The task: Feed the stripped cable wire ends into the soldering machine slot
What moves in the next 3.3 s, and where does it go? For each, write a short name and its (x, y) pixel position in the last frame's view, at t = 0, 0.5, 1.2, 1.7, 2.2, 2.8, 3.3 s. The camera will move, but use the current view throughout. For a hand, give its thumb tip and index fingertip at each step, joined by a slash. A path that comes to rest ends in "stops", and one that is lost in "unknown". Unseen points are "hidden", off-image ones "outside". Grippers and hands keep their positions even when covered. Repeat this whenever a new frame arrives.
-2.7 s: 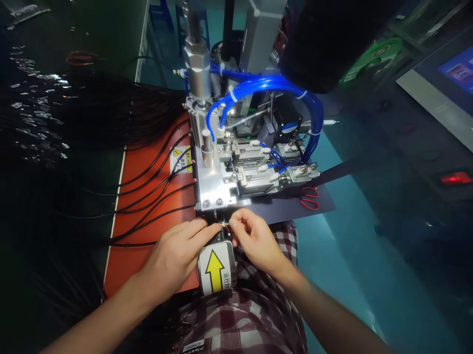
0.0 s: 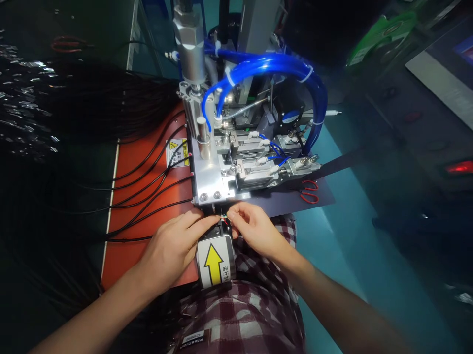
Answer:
right hand: (226, 212)/(228, 221) (227, 213)/(229, 222) (228, 213)/(230, 222) (228, 213)/(230, 222) (231, 214)/(231, 223) (228, 222)/(229, 228) (228, 216)/(229, 225)

